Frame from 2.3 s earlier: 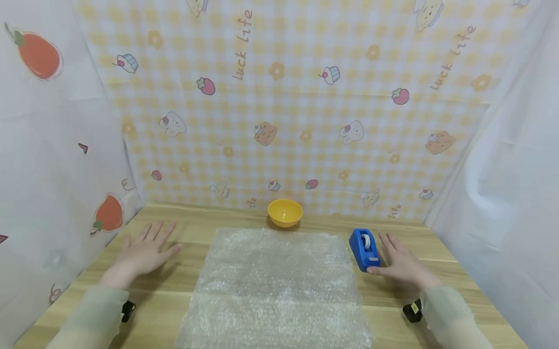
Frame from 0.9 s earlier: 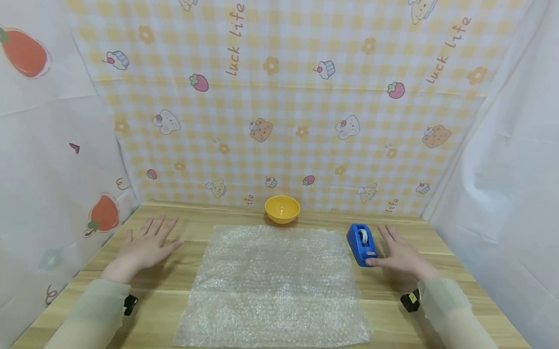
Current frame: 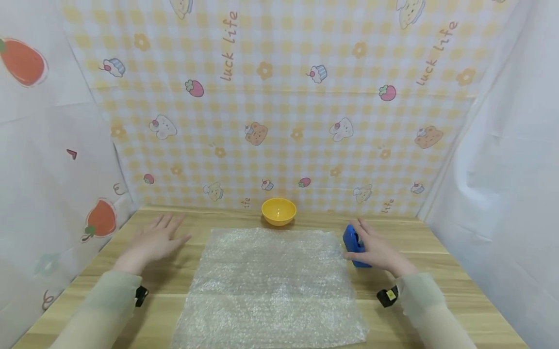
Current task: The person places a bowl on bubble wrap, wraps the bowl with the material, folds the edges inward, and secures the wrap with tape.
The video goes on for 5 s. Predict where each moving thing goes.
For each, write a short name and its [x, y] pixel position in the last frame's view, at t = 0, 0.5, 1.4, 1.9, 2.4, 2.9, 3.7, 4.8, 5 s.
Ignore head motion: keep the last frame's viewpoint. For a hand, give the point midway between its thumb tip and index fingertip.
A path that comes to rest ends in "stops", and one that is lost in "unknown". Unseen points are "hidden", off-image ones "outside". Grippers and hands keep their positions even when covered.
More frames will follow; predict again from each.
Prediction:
left hand: [184, 223] [212, 210] [257, 196] [263, 202] [262, 205] [262, 208] [263, 204] [265, 206] [266, 210]
right hand: [346, 239] [315, 255] [315, 267] stops

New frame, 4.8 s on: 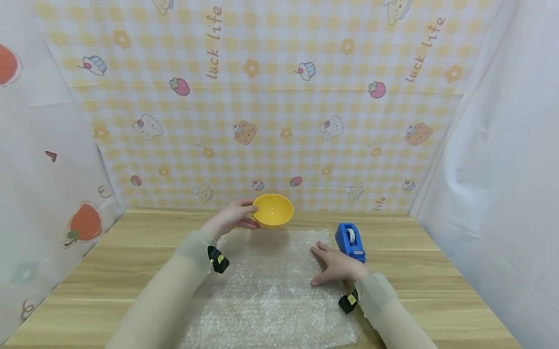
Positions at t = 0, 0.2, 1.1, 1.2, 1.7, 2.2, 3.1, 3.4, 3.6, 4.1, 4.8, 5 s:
yellow plastic bowl: [273, 210] [272, 214] [271, 250] [272, 255] [272, 260] stops
left hand: [255, 207] [256, 211] [255, 243] [255, 247] [255, 254] [257, 254] [253, 258] [254, 262] stops

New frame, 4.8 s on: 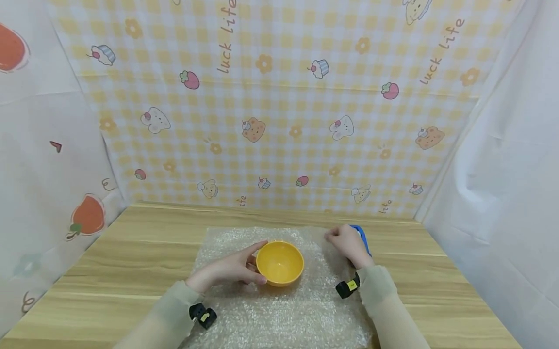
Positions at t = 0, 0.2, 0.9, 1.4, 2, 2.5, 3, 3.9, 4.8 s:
left hand: [263, 261] [263, 261] [263, 261] [263, 260] [263, 261] [263, 261] [263, 260] [262, 261] [265, 290]
right hand: [323, 238] [322, 235] [307, 230] [286, 243] [270, 263] [269, 277] [271, 278] [263, 289] [263, 292]

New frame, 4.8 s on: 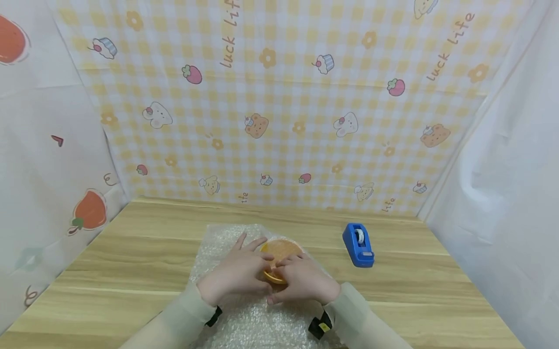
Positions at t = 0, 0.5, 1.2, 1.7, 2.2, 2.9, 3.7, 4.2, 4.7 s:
right hand: [265, 289] [266, 277] [319, 252] [326, 285] [319, 291] [320, 289] [317, 299] [317, 305] [316, 297]

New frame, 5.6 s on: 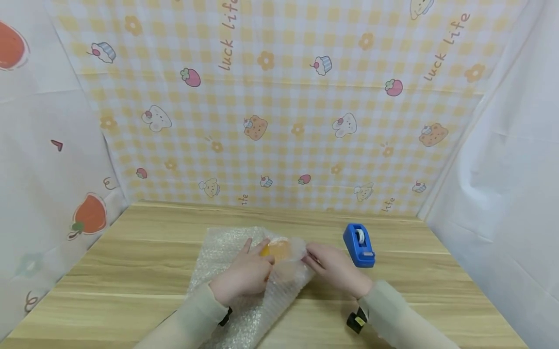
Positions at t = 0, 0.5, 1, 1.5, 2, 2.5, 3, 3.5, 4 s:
clear bubble wrap sheet: [269, 288] [266, 288] [266, 288] [265, 288] [265, 287] [264, 288] [251, 284] stops
left hand: [267, 285] [276, 277] [265, 281] [267, 286] [261, 285] [265, 285] [252, 248] [215, 222] [214, 220]
right hand: [302, 262] [292, 257] [285, 260] [284, 270] [282, 266] [281, 270] stops

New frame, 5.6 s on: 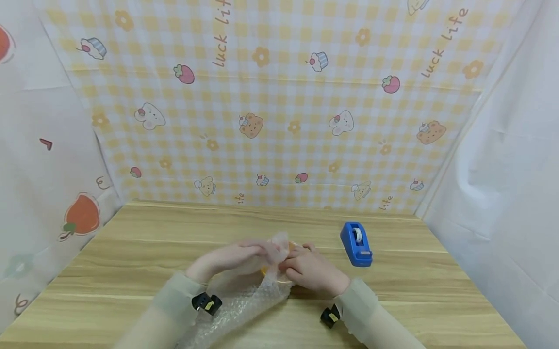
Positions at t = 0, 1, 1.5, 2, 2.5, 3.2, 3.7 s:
left hand: [268, 256] [281, 263] [279, 272] [280, 265] [274, 264] [268, 274] [271, 276]

